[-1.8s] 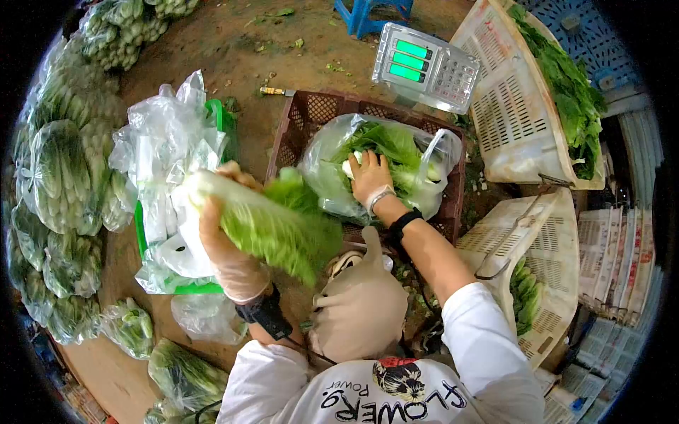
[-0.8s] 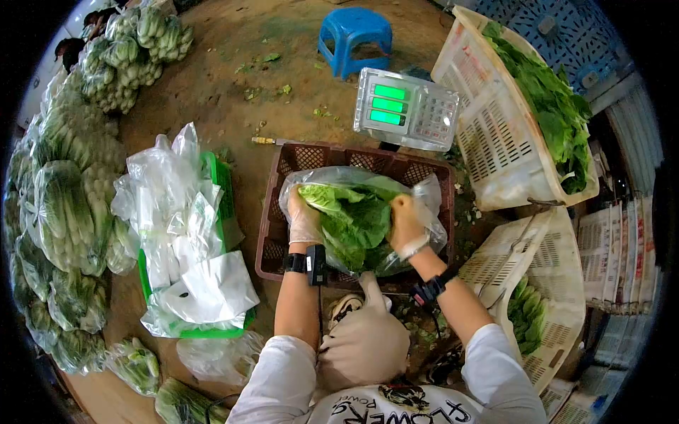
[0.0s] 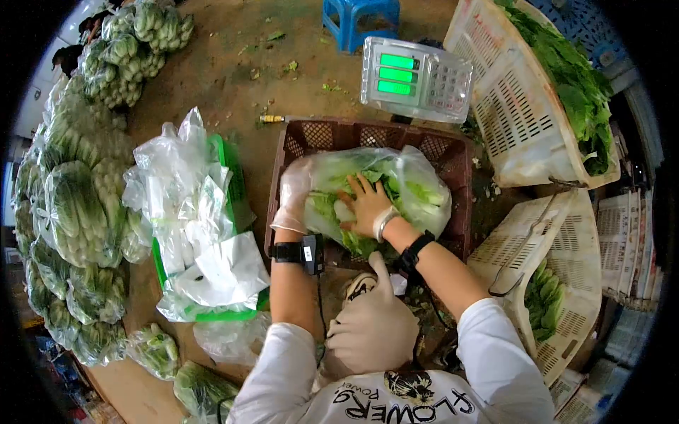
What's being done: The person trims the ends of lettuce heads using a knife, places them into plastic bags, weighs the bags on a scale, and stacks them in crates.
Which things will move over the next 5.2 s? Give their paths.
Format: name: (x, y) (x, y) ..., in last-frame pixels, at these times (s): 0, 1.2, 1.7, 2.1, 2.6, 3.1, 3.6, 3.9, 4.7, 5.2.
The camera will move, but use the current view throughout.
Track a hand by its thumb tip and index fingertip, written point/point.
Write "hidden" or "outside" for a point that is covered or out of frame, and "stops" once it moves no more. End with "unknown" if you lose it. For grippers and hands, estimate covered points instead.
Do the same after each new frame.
clear plastic bag: (366, 196) (362, 211) (372, 207) (359, 214) (342, 195) (375, 216) (364, 201) stops
large lettuce head: (334, 201) (334, 216) (338, 200) (333, 202) stops
lettuce head: hidden hidden hidden hidden (572, 312) (528, 266) (540, 254) (602, 272) (539, 362) (529, 360)
left hand: (313, 166)/(310, 165) (314, 284)/(311, 280) (346, 236)/(344, 226) (370, 244)/(363, 235) (354, 259)/(348, 251) (512, 272)/(496, 266) (528, 279)/(519, 269) (539, 323)/(543, 303) (524, 349)/(552, 299) (526, 353)/(540, 305)
right hand: (346, 223)/(343, 188) (370, 217)/(347, 196) (361, 241)/(344, 214) (474, 259)/(473, 244) (559, 275)/(556, 260) (539, 262)/(538, 264) (539, 247)/(544, 235) (596, 276)/(606, 253) (549, 341)/(565, 310) (559, 324)/(559, 309)

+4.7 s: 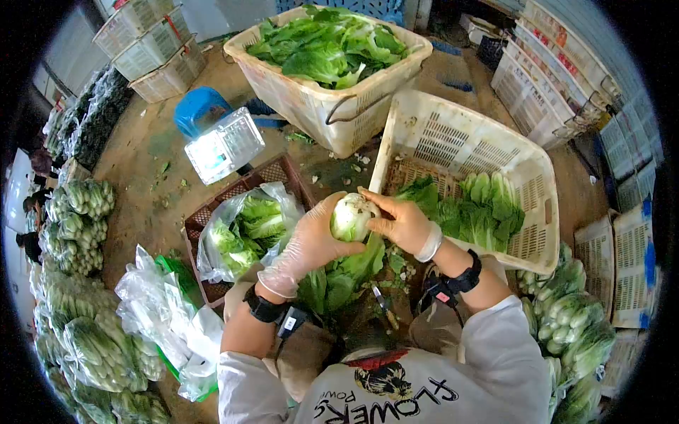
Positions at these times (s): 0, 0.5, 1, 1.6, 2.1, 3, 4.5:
lettuce head: (345, 242) (345, 248) (351, 256) (354, 271) (344, 270) (324, 248) (360, 308)
lettuce head: hidden hidden (412, 196) (412, 196) (412, 196) (412, 196) (396, 250)
loose lettuce leaves: hidden (431, 241) (411, 277) (408, 286) (416, 259) (344, 36) hidden
left hand: (360, 246)/(345, 191) (362, 248)/(354, 204) (368, 236)/(361, 204) (369, 270)/(373, 236) (338, 288)/(369, 245) (331, 271)/(351, 235) (346, 334)/(382, 276)
right hand: (370, 221)/(363, 187) (388, 202)/(379, 192) (368, 227)/(364, 201) (381, 247)/(366, 223) (403, 193)/(386, 193) (398, 78)/(403, 89) (413, 248)/(378, 236)

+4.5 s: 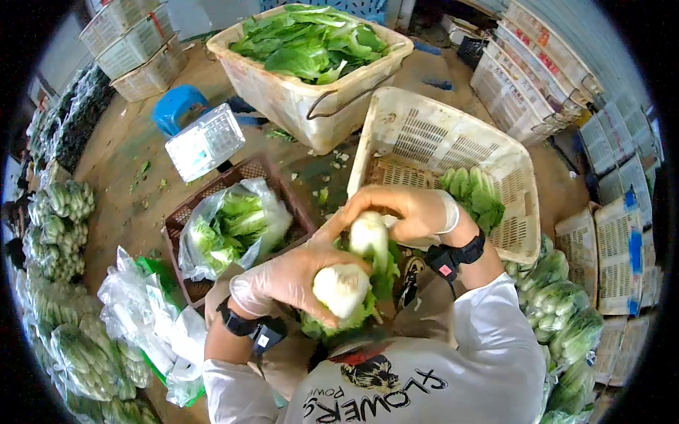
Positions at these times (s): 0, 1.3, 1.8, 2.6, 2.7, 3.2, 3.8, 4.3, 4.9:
clear plastic bag: (233, 228) (233, 228) (233, 228) (233, 228) (233, 228) (233, 228) (212, 237) (205, 237) (211, 247)
lettuce head: (342, 297) (326, 275) (283, 247) (250, 217) (262, 220) (190, 208) (206, 245) (214, 256) (208, 258)
lettuce head: (373, 244) (327, 232) (289, 198) (267, 171) (290, 169) (217, 153) (226, 226) (233, 242) hidden
left hand: (330, 324)/(362, 264) (336, 287)/(339, 242) (268, 258)/(267, 196) (243, 221)/(222, 170) (265, 228)/(217, 171) (174, 245)/(129, 245) (155, 259)/(162, 254) (143, 259)/(144, 258) (143, 262)/(148, 255)
right hand: (392, 236)/(357, 225) (333, 225)/(336, 220) (361, 157)/(357, 155) (267, 245)/(247, 162) (274, 272)/(251, 178) (205, 214)/(169, 173) (200, 274)/(190, 259) (227, 267)/(200, 260) (210, 266)/(202, 256)

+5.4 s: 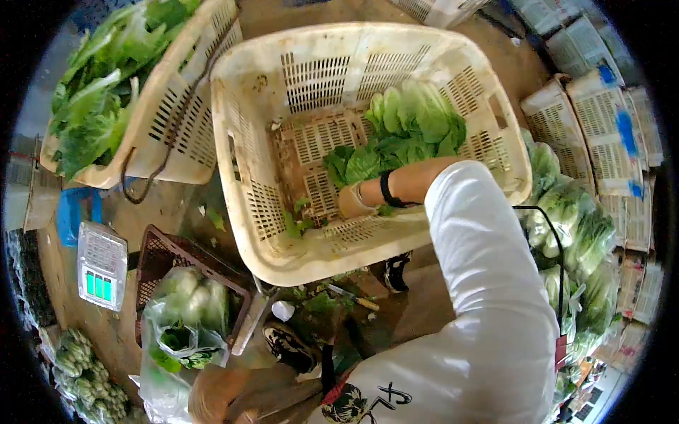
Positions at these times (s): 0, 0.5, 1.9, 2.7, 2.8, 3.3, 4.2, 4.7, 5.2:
lettuce head: (355, 170) (362, 174) (251, 314) (288, 384) (288, 377) (295, 343) (239, 394) (252, 346) (269, 358)
loose lettuce leaves: hidden hidden (286, 301) (306, 297) (306, 291) (366, 320) (118, 76) (135, 84) (135, 84)
left hand: (216, 382)/(201, 361) (236, 317)/(226, 305) (261, 315)/(207, 292) (278, 420)/(258, 327) (267, 411)/(254, 326) (294, 355)/(272, 326) (266, 405)/(247, 368) (273, 369)/(251, 330) (285, 366)/(264, 337)
right hand: (365, 198)/(364, 193) (380, 187)/(372, 184) (247, 358)/(220, 309) (264, 370)/(236, 331) (253, 346)/(240, 304) (303, 349)/(292, 318) outside (376, 203)/(374, 201) (371, 182)/(369, 181)

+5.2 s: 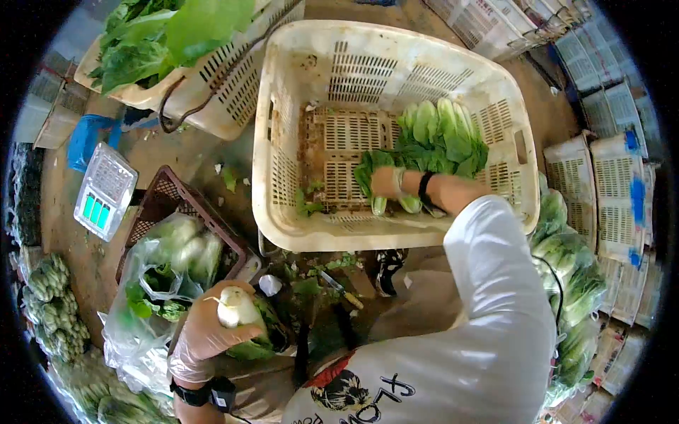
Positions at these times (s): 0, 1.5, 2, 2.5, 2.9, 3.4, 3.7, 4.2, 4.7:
clear plastic bag: (170, 276) (170, 276) (170, 276) (170, 276) (175, 276) (157, 299) (156, 293) (165, 285) (165, 285)
lettuce head: (246, 318) (254, 360) (220, 356) (130, 349) (133, 317) (160, 292) (162, 303) hidden hidden
lettuce head: (377, 180) (260, 300) (206, 258) (99, 307) (103, 308) (157, 276) hidden hidden hidden
bunch of lettuce heads: (459, 132) (459, 132) (459, 132) (459, 132) (459, 132) (459, 132) (459, 132) (441, 130) (451, 121)
left hand: (260, 330)/(247, 296) (264, 384)/(257, 335) (241, 343)/(147, 272) (147, 380)/(101, 332) (121, 331)/(86, 328) (187, 273)/(178, 258) (188, 274)/(184, 268) (145, 314)/(140, 306) (170, 253)/(170, 247)
right hand: (384, 182)/(383, 180) (238, 311)/(210, 282) (253, 375)/(208, 300) (149, 380)/(96, 318) (142, 258)/(142, 262) (112, 264)/(113, 239) (131, 306)/(126, 259) (420, 111)/(429, 112) (424, 99)/(441, 90)

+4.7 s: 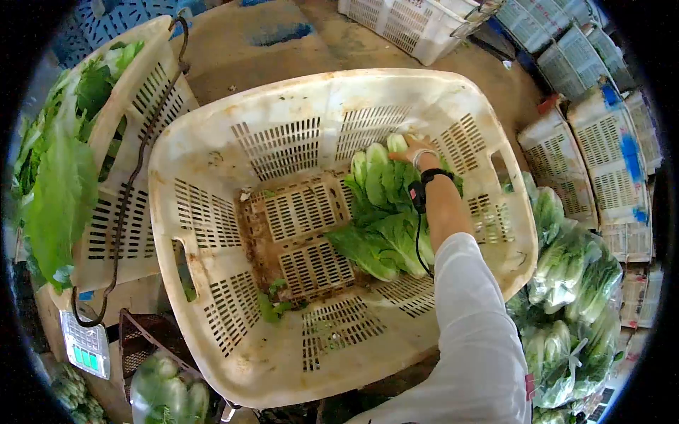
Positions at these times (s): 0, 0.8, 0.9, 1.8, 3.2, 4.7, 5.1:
bunch of lettuce heads: (424, 164) (436, 163) (431, 159) (423, 154) outside outside outside
left hand: (160, 411)/(158, 401) (166, 397)/(168, 389) (166, 396)/(169, 389) (167, 402)/(175, 396) unknown
right hand: (388, 151)/(407, 130) (406, 125)/(420, 123) (408, 124)/(422, 124) (390, 145)/(405, 120) unknown

